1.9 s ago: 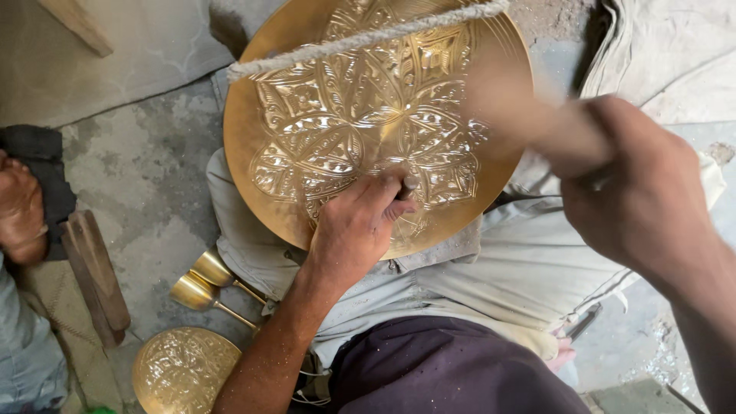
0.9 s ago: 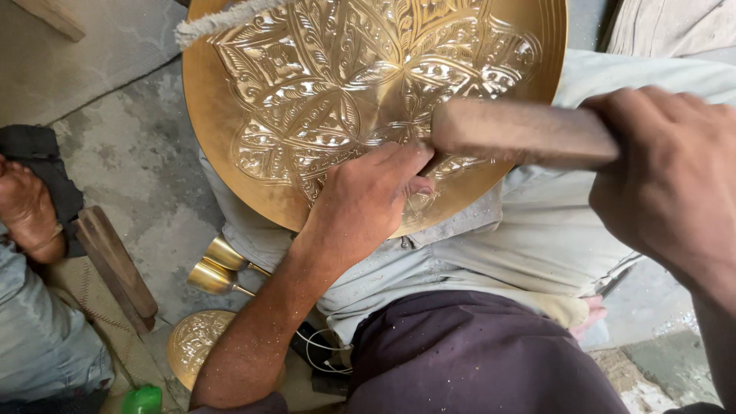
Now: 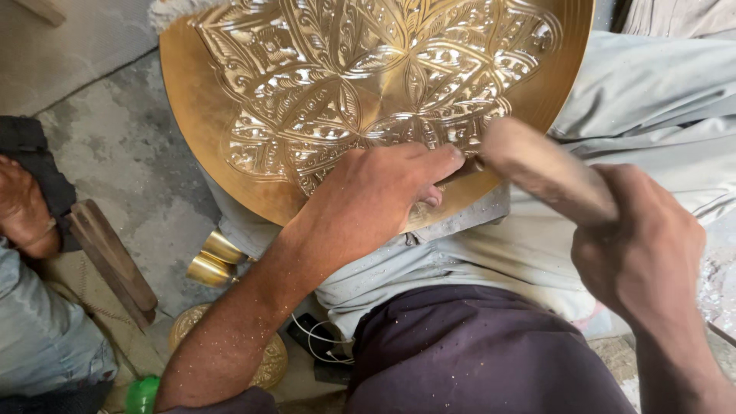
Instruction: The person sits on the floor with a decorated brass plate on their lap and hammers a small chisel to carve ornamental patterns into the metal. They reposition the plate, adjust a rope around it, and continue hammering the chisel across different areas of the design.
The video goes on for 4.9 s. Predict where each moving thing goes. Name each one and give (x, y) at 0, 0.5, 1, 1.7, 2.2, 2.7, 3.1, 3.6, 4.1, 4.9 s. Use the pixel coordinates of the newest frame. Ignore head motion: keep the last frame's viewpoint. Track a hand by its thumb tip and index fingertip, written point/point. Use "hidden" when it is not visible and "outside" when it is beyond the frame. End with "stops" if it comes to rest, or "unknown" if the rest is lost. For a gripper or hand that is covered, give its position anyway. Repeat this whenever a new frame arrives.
wooden mallet stick: (563, 184) (580, 176) (606, 69) (442, 140) (485, 125) (497, 135) (634, 67) (677, 52) (590, 153) (571, 174)
small chisel: (460, 171) (433, 157) (374, 170) (381, 178) (386, 183) (403, 167) (418, 152) (428, 153) (449, 161) (459, 174)
left hand: (420, 177)/(454, 156) (427, 173)/(430, 144) (402, 169)/(381, 170) (406, 181)/(383, 177) (414, 177)/(387, 177) (411, 186)/(394, 181) (434, 174)/(421, 138) (430, 177)/(426, 144) (417, 181)/(446, 143) (425, 188)/(446, 169)
right hand: (588, 221)/(588, 180) (598, 215)/(610, 172) (641, 103)/(654, 53) (558, 114)/(469, 68) (559, 108)/(492, 71) (611, 118)/(553, 78) (694, 82)/(722, 29) (636, 130)/(646, 66) (633, 173)/(632, 130) (585, 210)/(605, 168)

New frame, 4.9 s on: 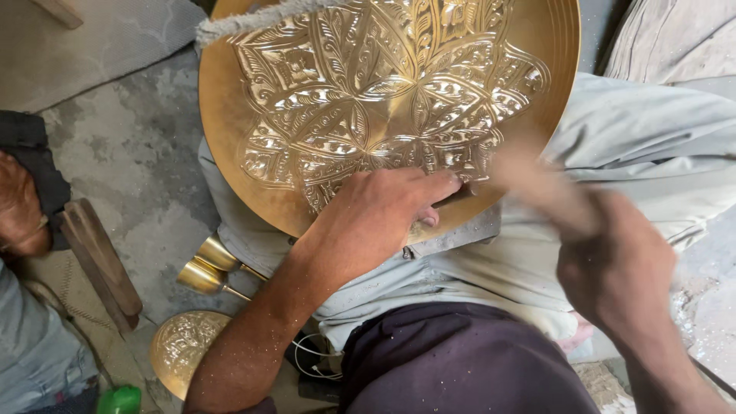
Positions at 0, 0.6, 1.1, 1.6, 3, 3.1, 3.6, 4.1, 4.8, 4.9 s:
wooden mallet stick: (558, 201) (612, 120) (476, 120) (555, 133) (611, 114) (554, 151) (587, 176) (577, 172) (515, 140) (497, 111)
small chisel: (455, 194) (379, 197) (388, 195) (414, 183) (430, 174) (430, 176) (414, 175) (452, 182) (393, 181) (381, 186)
left hand: (423, 206)/(444, 189) (409, 198)/(386, 201) (414, 198)/(393, 197) (437, 193)/(414, 178) (437, 196)/(431, 161) (438, 199)/(426, 167) (415, 192)/(410, 157) (425, 197)/(445, 169) (410, 197)/(388, 175) (405, 200)/(377, 184)
right hand: (570, 235)/(588, 198) (610, 153)/(647, 91) (562, 107)/(515, 63) (632, 136)/(579, 88) (651, 151)/(611, 112) (637, 148)/(601, 108) (650, 178)/(620, 135) (618, 196)/(605, 170) (601, 143)/(526, 95) (575, 132)/(497, 85)

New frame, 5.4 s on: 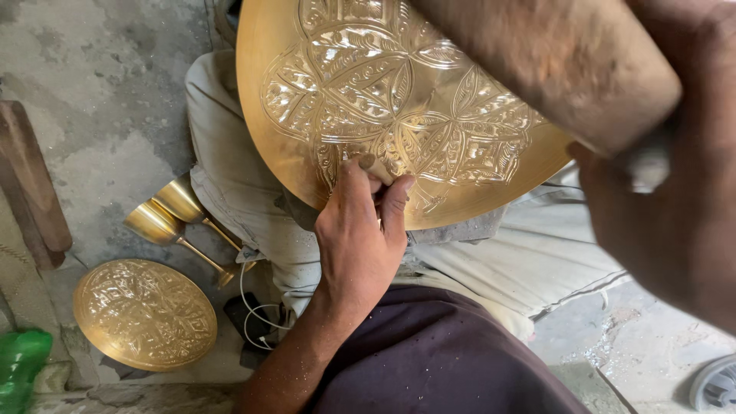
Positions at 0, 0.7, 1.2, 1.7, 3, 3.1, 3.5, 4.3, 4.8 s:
wooden mallet stick: (575, 63) (545, 90) (638, 169) (636, 180) (547, 148) (559, 115) (517, 128) (615, 159) (593, 111)
small chisel: (378, 170) (402, 160) (438, 143) (472, 168) (398, 166) (392, 167) (395, 186) (433, 164) (432, 160)
left hand: (411, 178)/(384, 177) (425, 182)/(395, 171) (450, 171)/(438, 131) (450, 189)/(469, 149) (426, 176)/(400, 165) (422, 175)/(396, 164) (423, 183)/(402, 174) (449, 183)/(434, 152) (452, 183)/(426, 167)
right hand: (623, 123)/(560, 43) (634, 104)/(595, 28) (700, 200)/(698, 159) (702, 226)/(703, 200) (637, 154)/(586, 98) (633, 137)/(589, 83) (597, 131)/(567, 72) (681, 170)/(670, 131) (657, 138)/(646, 93)

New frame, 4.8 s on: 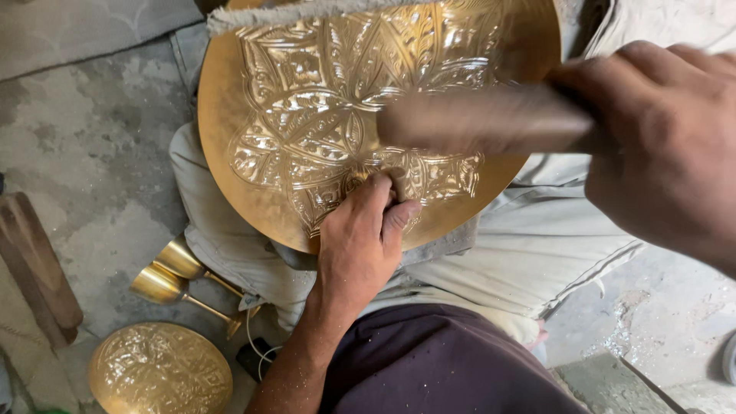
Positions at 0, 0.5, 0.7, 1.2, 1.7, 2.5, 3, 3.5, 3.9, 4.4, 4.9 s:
wooden mallet stick: (529, 121) (541, 100) (552, 117) (538, 116) (523, 153) (568, 117) (540, 177) (542, 142) (578, 128) (562, 122) (569, 144)
small chisel: (398, 186) (402, 183) (402, 183) (403, 185) (402, 195) (402, 191) (398, 196) (397, 201) (395, 196) (397, 195) (402, 196)
left hand: (418, 204)/(394, 193) (416, 202)/(398, 187) (416, 201)/(399, 182) (418, 202)/(401, 180) (416, 203)/(400, 185) (414, 204)/(401, 184) (414, 202)/(398, 183) (411, 210)/(396, 192) (414, 205)/(399, 187) (413, 205)/(400, 182) (412, 205)/(402, 179)
right hand: (589, 136)/(567, 99) (597, 117)/(566, 73) (597, 121)/(564, 84) (587, 124)/(570, 82) (586, 149)/(571, 120) (602, 150)/(571, 115) (588, 173)/(574, 147) (620, 155)/(596, 132) (610, 158)/(586, 125) (600, 154)/(568, 116) (597, 165)/(576, 136)

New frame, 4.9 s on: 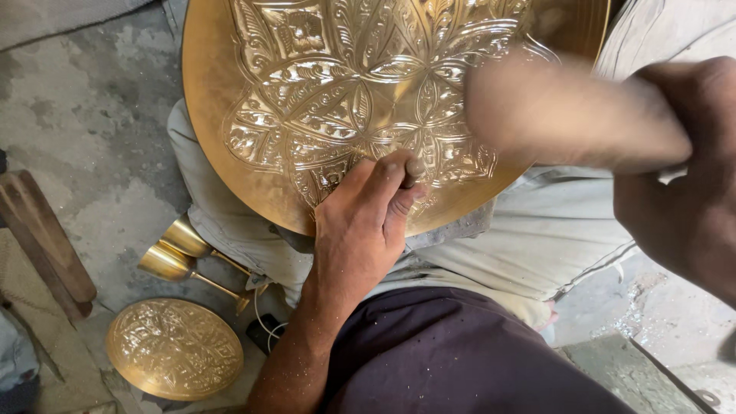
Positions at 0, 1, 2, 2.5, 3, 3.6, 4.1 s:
wooden mallet stick: (598, 117) (587, 91) (550, 131) (557, 90) (534, 115) (626, 27) (542, 122)
small chisel: (412, 175) (395, 170) (402, 168) stops
left hand: (422, 185)/(411, 156) (413, 183)/(394, 164) (415, 181)/(398, 151) stops
right hand: (628, 141)/(607, 109) (591, 138)/(587, 128) (623, 116)/(614, 86) (606, 108)/(606, 52) (602, 115)/(587, 64) (587, 130)/(567, 89) (623, 134)/(593, 107)

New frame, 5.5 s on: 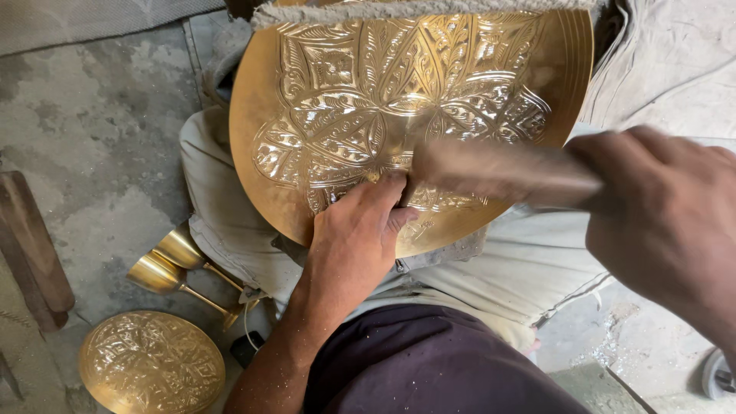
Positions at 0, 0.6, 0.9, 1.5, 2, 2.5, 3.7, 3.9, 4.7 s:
wooden mallet stick: (535, 176) (580, 132) (683, 188) (713, 311) (716, 293) (674, 213) (581, 190) (566, 216) (591, 219)
small chisel: (408, 191) (411, 190) (311, 232) (180, 181) (142, 172) (209, 230) (396, 209) (417, 206) (439, 209)
left hand: (418, 212)/(403, 185) (420, 213)/(411, 179) (339, 229)/(331, 216) (199, 186)/(180, 170) (166, 174)/(141, 152) (248, 230)/(215, 206) (413, 219)/(392, 205) (430, 221)/(414, 204) (426, 228)/(439, 199)
right hand: (590, 182)/(577, 139) (600, 176)/(583, 138) (643, 225)/(681, 179) (655, 307)/(671, 291) (643, 286)/(663, 275) (626, 194)/(642, 190) (593, 185)/(566, 148) (605, 212)/(579, 193) (597, 267)/(619, 223)

